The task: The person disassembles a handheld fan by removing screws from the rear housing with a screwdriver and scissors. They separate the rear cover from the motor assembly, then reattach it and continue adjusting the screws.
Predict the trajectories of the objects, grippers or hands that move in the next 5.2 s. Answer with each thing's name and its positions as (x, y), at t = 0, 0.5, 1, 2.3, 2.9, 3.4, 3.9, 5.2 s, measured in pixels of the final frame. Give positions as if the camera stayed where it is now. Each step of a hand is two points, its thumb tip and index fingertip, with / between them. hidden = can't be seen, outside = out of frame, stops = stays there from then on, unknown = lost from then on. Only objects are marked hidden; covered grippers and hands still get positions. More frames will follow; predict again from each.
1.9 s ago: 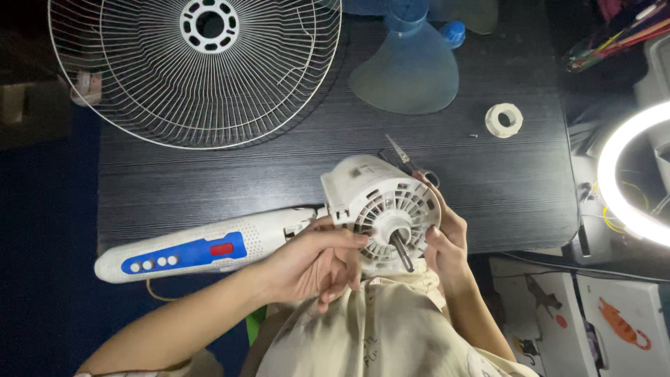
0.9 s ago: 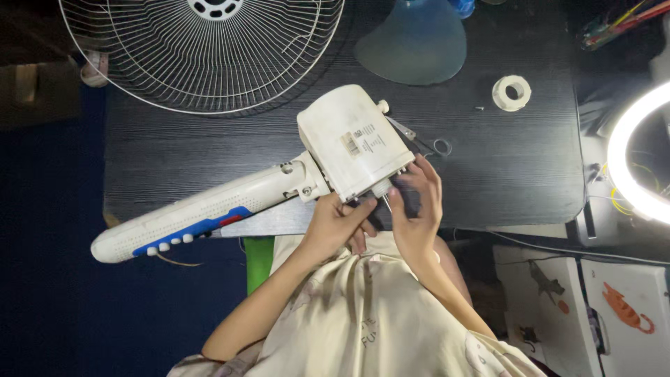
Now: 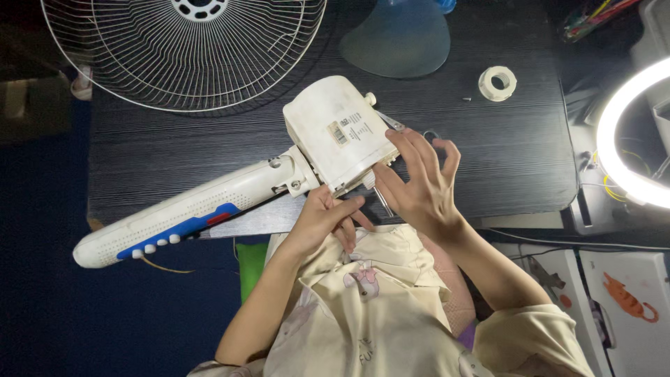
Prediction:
black-handled screwdriver: hidden hidden hidden hidden (410, 170) (449, 139) (456, 216) (403, 210)
left hand: (359, 199)/(362, 191) (358, 199)/(363, 188) (358, 200)/(363, 191) (358, 203)/(361, 189) (354, 200)/(360, 188) (340, 192)/(359, 190) (345, 195)/(361, 199) (345, 191)/(351, 216)
right hand: (376, 172)/(380, 164) (373, 175)/(380, 166) (371, 177)/(380, 166) (374, 174)/(381, 163) (404, 167)/(411, 148) (445, 164)/(458, 135) (445, 221)/(445, 207) (405, 224)/(412, 204)

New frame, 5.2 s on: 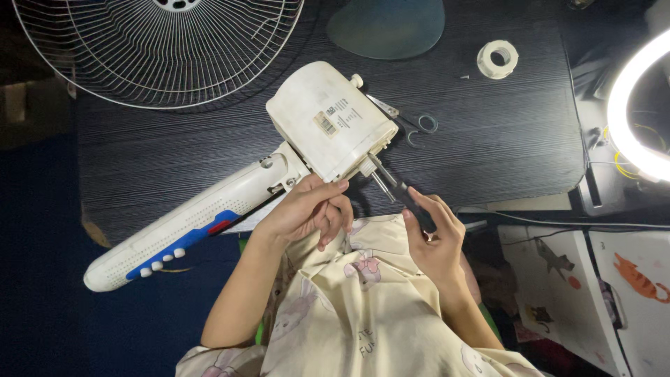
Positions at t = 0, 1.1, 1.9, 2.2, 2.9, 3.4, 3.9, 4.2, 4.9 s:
black-handled screwdriver: (403, 195) (413, 185) (403, 187) (410, 184) (409, 188) (406, 170) (403, 156) (405, 159) (444, 112)
left hand: (340, 178)/(349, 203) (341, 182)/(344, 211) (342, 181)/(350, 206) (340, 182)/(335, 226) (341, 182)/(350, 208) (341, 181)/(347, 206) (342, 183)/(353, 197) (342, 185)/(355, 193) (344, 188)/(355, 191)
right hand: (406, 209)/(412, 188) (415, 195)/(423, 177) (403, 198)/(406, 176) (403, 198)/(412, 176) (404, 202)/(410, 181) (420, 189)/(423, 179) (412, 208)/(411, 171) (413, 208)/(416, 175) (446, 127)/(456, 117)

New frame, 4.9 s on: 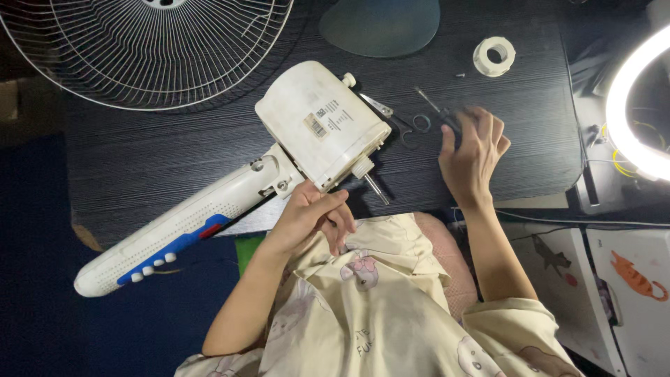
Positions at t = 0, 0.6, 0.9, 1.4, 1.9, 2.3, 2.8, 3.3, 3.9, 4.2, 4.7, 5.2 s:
white fan body with motor housing and blue control panel: (300, 140) (303, 140) (301, 139) (300, 139) (302, 139) (301, 145) (301, 138) (288, 125) (291, 131) (279, 127) (303, 127) (303, 135)
black-handled screwdriver: (444, 115) (423, 136) stops
gray-handled scissors: (394, 116) (401, 126) (404, 147) (394, 164) (400, 186) (419, 210) (435, 210) (415, 182) (407, 175) (397, 162) (379, 152) (360, 152)
left hand: (342, 192)/(353, 194) (334, 183)/(335, 219) (333, 182)/(336, 224) (337, 182)/(341, 221) (342, 177)/(352, 184) (335, 175)/(349, 211) (267, 117)/(272, 129) (261, 143)/(273, 156) (254, 151)/(265, 179) (277, 171)/(226, 127) (324, 180)/(301, 85) (321, 185)/(304, 95)
right hand: (445, 129)/(455, 118) (409, 153)/(415, 135) (420, 164)/(416, 147) (407, 186)/(411, 167) (415, 205)/(416, 183) (433, 229)/(422, 203) (449, 228)/(439, 189) (440, 211)/(420, 175) (428, 194)/(417, 164) (414, 207)/(405, 164) (432, 187)/(403, 134) (425, 184)/(397, 139)

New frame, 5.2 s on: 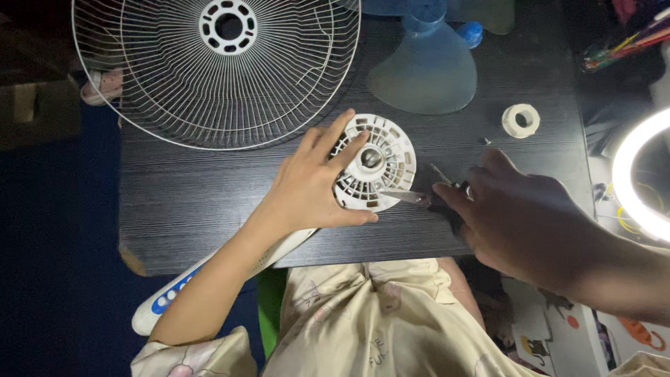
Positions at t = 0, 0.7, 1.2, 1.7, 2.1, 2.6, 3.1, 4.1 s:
gray-handled scissors: (431, 202) (412, 214) (410, 220) (412, 226) (420, 227) (415, 216) (423, 225) (416, 230)
left hand: (369, 221)/(364, 138) (368, 222)/(366, 143) (366, 225)/(372, 146) (371, 219)/(376, 144) stops
right hand: (471, 231)/(443, 186) (447, 256)/(449, 224) (436, 262)/(437, 234) (422, 270)/(425, 217) (437, 270)/(437, 214) (439, 257)/(461, 243) (437, 273)/(437, 218) (432, 272)/(425, 219)

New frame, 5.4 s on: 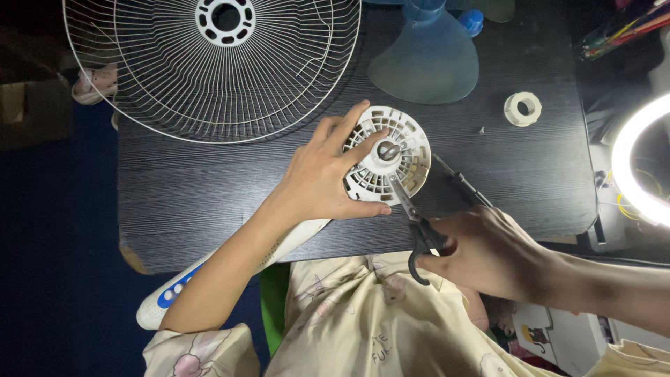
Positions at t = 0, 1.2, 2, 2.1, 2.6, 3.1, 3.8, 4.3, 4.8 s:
white fan body with motor housing and blue control panel: (373, 167) (362, 166) (367, 172) (370, 174) (368, 199) (370, 210) stops
gray-handled scissors: (417, 220) (478, 164) (511, 177) (511, 187) (465, 208) (448, 206) (440, 201) (438, 200) (430, 205)
small metal screw: hidden (476, 131) (463, 153) stops
left hand: (383, 212)/(386, 136) (402, 182)/(343, 117) (387, 167)/(376, 148) (390, 170)/(380, 150) (389, 202)/(381, 179) (397, 227)/(383, 172) stops
right hand: (414, 264)/(434, 239) (474, 189)/(492, 192) (505, 200)/(504, 180) (509, 208)/(508, 182) (493, 235)/(476, 202) (501, 227)/(478, 193) (490, 196)/(463, 174) (493, 203)/(449, 177) (487, 192)/(437, 171)

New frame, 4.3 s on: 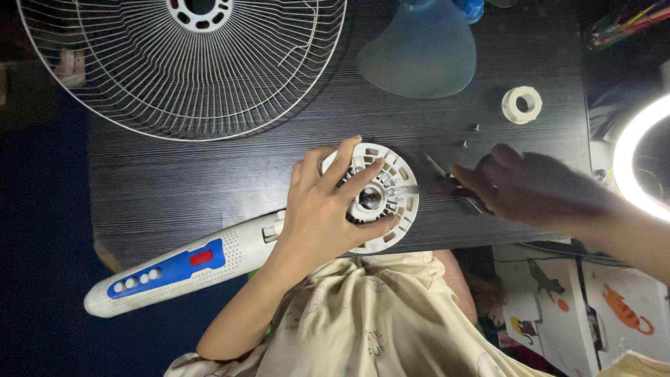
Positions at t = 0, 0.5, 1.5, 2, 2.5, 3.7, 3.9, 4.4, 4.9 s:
gray-handled scissors: (442, 188) (432, 198) (439, 189) (441, 190) (441, 187) (407, 167) (398, 166) (396, 181) (409, 184)
left hand: (393, 222)/(381, 165) (395, 225)/(382, 169) (397, 224)/(382, 168) (394, 223)/(380, 169) (396, 223)/(380, 171) (365, 260)/(330, 163) (369, 258)/(328, 165) (371, 265)/(334, 165) (369, 264)/(332, 164)
right hand: (501, 195)/(455, 164) (496, 186)/(442, 160) (495, 189)/(458, 156) (500, 179)/(465, 163) (500, 175)/(447, 163) (459, 176)/(429, 133) (449, 183)/(429, 138) (425, 211)/(422, 209) (454, 202)/(433, 163)

